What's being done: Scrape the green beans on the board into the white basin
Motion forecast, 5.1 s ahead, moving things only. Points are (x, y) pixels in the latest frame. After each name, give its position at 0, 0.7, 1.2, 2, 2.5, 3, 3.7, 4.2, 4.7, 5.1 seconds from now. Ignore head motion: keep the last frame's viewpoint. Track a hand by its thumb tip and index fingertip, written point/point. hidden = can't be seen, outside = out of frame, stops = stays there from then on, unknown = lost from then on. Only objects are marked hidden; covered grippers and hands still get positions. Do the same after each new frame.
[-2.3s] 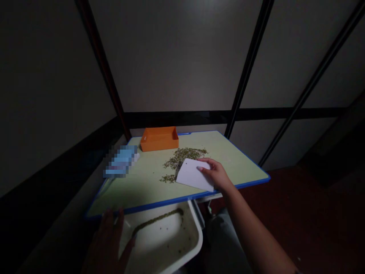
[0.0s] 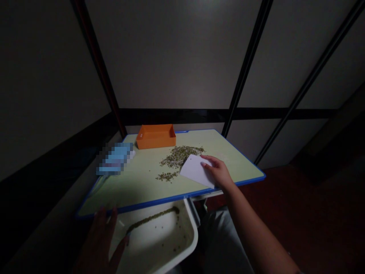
white plastic scraper: (197, 170) (195, 171) (195, 172) (185, 177) (171, 192) (169, 193) (170, 193) (170, 192) (167, 190) (170, 188)
right hand: (203, 163)/(201, 157) (200, 164)/(199, 158) (199, 166)/(198, 159) (198, 192)/(190, 175) (178, 211)/(168, 196) (174, 213)/(165, 200) (180, 212)/(169, 199) (175, 211)/(166, 198) (169, 207)/(160, 193) (171, 205)/(162, 192)

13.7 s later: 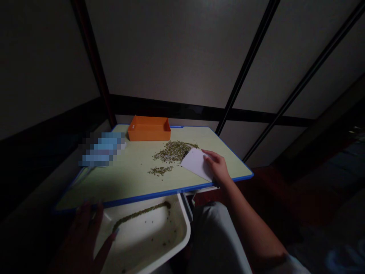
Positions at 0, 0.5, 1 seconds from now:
white plastic scraper: (197, 164) (189, 168) (189, 168)
right hand: (204, 156)/(202, 151) (197, 160)/(194, 155) (196, 159)/(194, 154)

